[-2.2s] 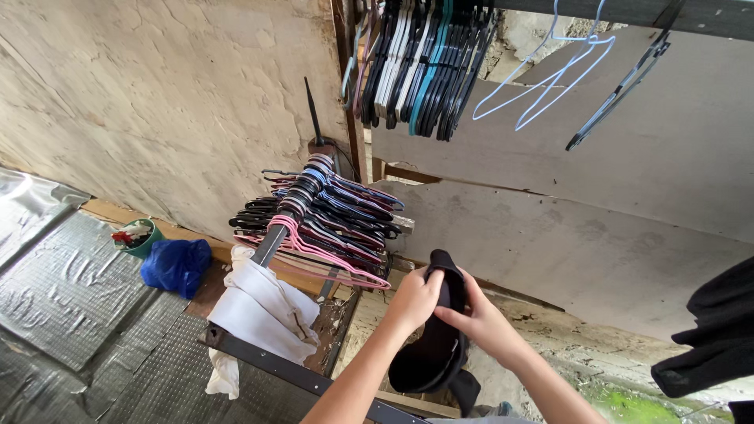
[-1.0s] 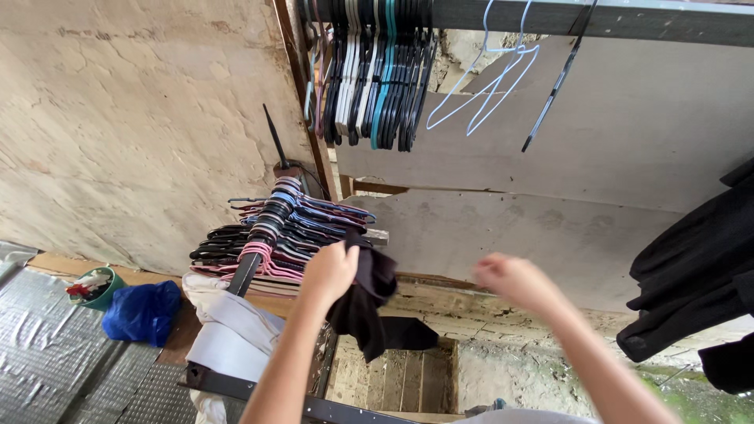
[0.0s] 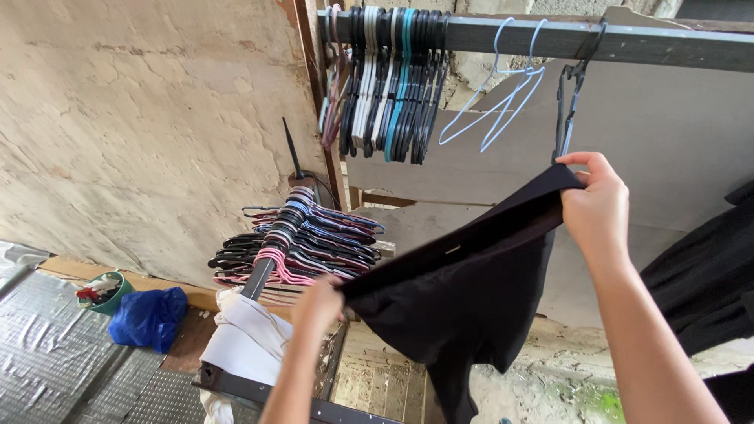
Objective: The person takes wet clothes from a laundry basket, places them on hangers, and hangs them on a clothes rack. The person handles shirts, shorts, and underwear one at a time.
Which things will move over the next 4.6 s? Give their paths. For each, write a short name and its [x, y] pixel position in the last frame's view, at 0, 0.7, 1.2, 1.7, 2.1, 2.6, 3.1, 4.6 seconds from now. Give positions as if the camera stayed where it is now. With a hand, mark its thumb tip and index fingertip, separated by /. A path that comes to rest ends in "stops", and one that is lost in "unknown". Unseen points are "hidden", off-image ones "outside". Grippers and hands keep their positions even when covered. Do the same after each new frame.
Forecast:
black pants: [465, 294] [425, 286] [263, 289] [270, 261] [274, 254] [289, 271] [353, 271] [540, 341]
gray plastic hanger: [326, 100] [326, 100] [326, 100] [341, 63] [338, 58] [362, 159] [475, 252] [709, 281]
left hand: [333, 299]/[341, 292] [324, 241]/[337, 240] [253, 189]/[266, 187] [246, 181]/[256, 182] [255, 183]/[267, 183] [300, 195]/[304, 199] [373, 146]/[377, 154] [611, 273]/[620, 240]
right hand: [565, 189]/[561, 165] [531, 226]/[523, 217] [302, 99]/[307, 103] [335, 96]/[343, 69] [338, 83]/[344, 72] [369, 156]/[383, 153] [407, 263]/[404, 256] [741, 311]/outside

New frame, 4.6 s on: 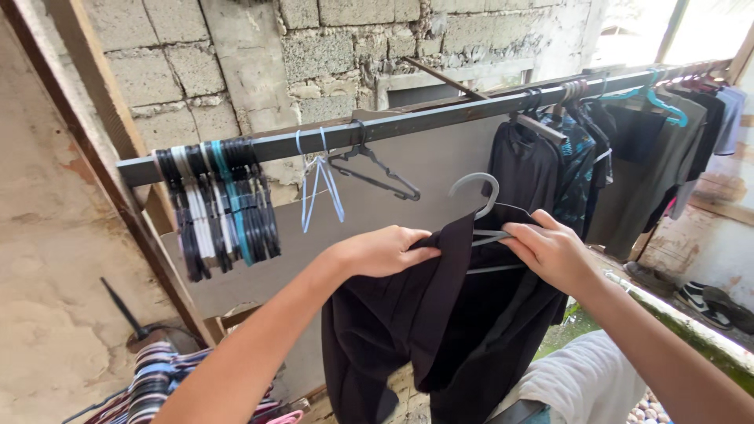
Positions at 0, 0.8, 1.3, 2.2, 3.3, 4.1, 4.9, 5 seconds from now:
black pants: [436, 324] [487, 257] [621, 248] [680, 183] [609, 159] [632, 243] stops
gray plastic hanger: [485, 236] [567, 169] [679, 163] [691, 96] [619, 89] [685, 60] hidden hidden
left hand: [443, 253]/[438, 235] [517, 183]/[505, 176] [638, 168]/[623, 159] [586, 112]/[588, 97] [575, 109]/[576, 95] [637, 138]/[622, 151] outside outside
right hand: [504, 243]/[505, 227] [595, 246]/[578, 228] [753, 211]/[735, 206] [719, 124]/[729, 123] [647, 134]/[652, 118] [746, 159]/[738, 161] outside outside

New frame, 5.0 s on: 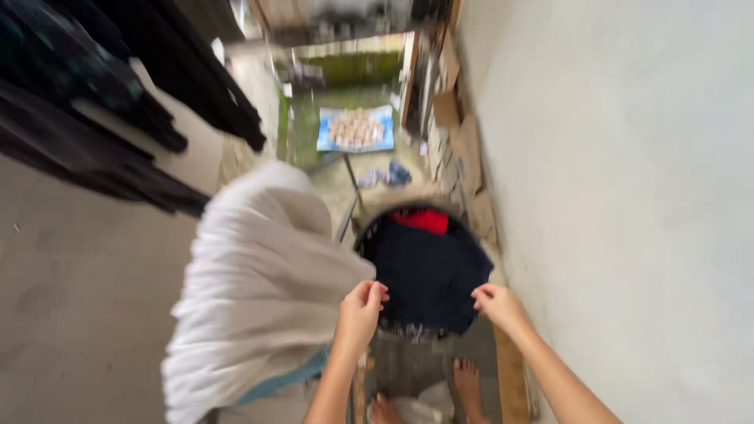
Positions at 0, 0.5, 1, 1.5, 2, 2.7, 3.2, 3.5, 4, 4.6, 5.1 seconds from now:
navy tank top: [424, 277] [429, 201] [422, 200] [433, 239] [294, 160] outside outside outside outside outside outside
left hand: [378, 282]/[386, 288] [423, 255]/[428, 258] [449, 263]/[436, 232] [407, 200]/[410, 182] [76, 31]/[117, 15] outside outside outside outside outside outside
right hand: [474, 288]/[472, 292] [467, 252]/[471, 258] [460, 237]/[462, 245] [480, 229]/[471, 230] [420, 227]/[418, 215] outside outside outside outside outside outside

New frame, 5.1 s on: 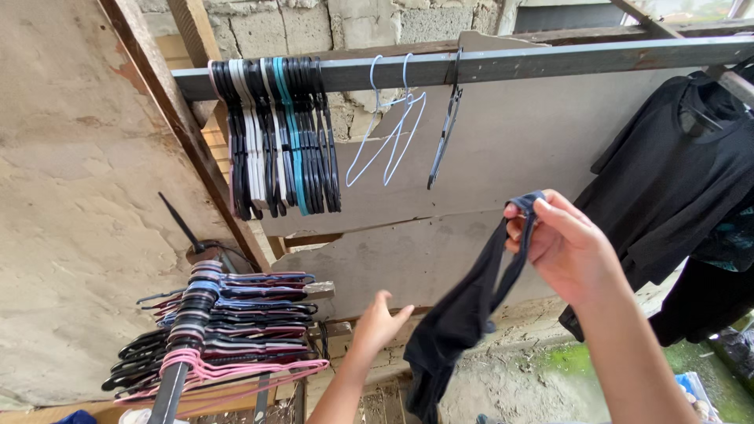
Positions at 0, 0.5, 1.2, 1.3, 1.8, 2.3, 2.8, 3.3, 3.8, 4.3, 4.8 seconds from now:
navy tank top: [459, 318] [447, 315] [446, 316] [445, 310] [424, 319] [388, 305] [400, 292] [408, 307] [440, 351] [471, 352] [454, 348]
black plastic hanger: [445, 132] [445, 132] [445, 132] [445, 132] [445, 132] [445, 132] [469, 102] [518, 212] [499, 221] [517, 274] [496, 276]
left hand: [415, 298]/[393, 288] [442, 309]/[431, 317] [332, 272]/[335, 267] [311, 256]/[310, 255] [372, 241]/[394, 239] [381, 218]/[411, 217] [382, 217]/[409, 221] [397, 214]/[428, 215] [417, 241]/[427, 243] [411, 216]/[421, 225] [408, 231]/[393, 249]
right hand: [541, 204]/[534, 209] [478, 230]/[480, 240] [568, 211]/[561, 212] [569, 210]/[566, 211] [479, 232]/[470, 232] [452, 140]/[453, 146] [472, 96]/[470, 109] [541, 237]/[529, 264] [539, 254]/[522, 276] [566, 288]/[552, 298] [531, 291]/[518, 298]

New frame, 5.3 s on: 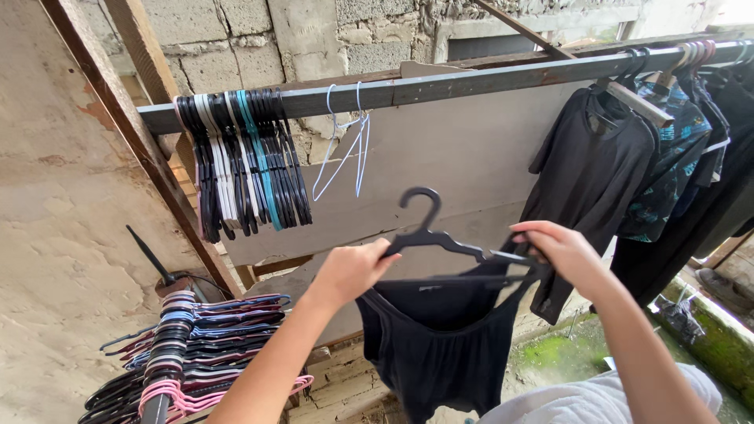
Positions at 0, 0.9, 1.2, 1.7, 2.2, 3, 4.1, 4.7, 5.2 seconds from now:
navy tank top: [438, 347] [438, 331] [492, 324] [575, 291] [579, 271] [643, 225] [570, 192] [554, 184] [554, 184]
black plastic hanger: [436, 250] [481, 245] [557, 218] [629, 199] [630, 192] [686, 134] [633, 108] [603, 103] [603, 103]
left hand: [397, 258]/[383, 252] [459, 242]/[453, 232] [493, 206]/[473, 185] [544, 177]/[541, 178] [551, 166]/[549, 162] [534, 157]/[533, 154] [552, 120]/[551, 115] [658, 249]/[663, 254] outside
right hand: [534, 237]/[514, 230] [522, 272]/[512, 244] [571, 227]/[556, 224] [651, 204]/[630, 203] [640, 191]/[623, 193] [704, 127]/[692, 134] [644, 89]/[651, 96] outside outside

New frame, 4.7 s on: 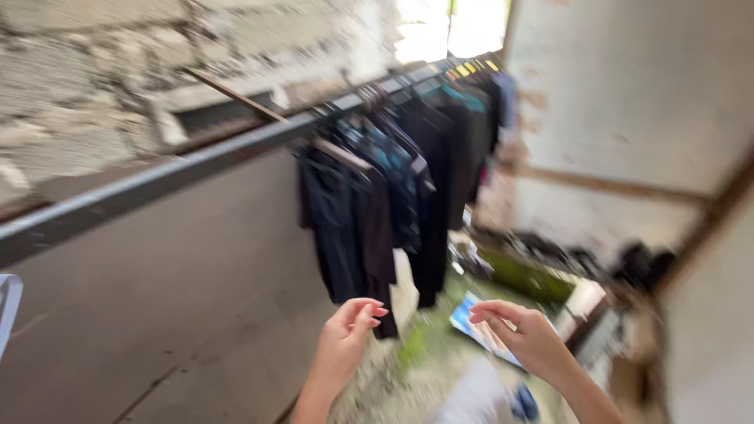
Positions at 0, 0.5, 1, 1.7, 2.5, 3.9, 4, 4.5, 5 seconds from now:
left hand: [371, 306]/[382, 304] outside outside outside [405, 411]/[423, 404] outside outside outside outside
right hand: [481, 315]/[471, 309] outside outside outside outside outside outside outside outside

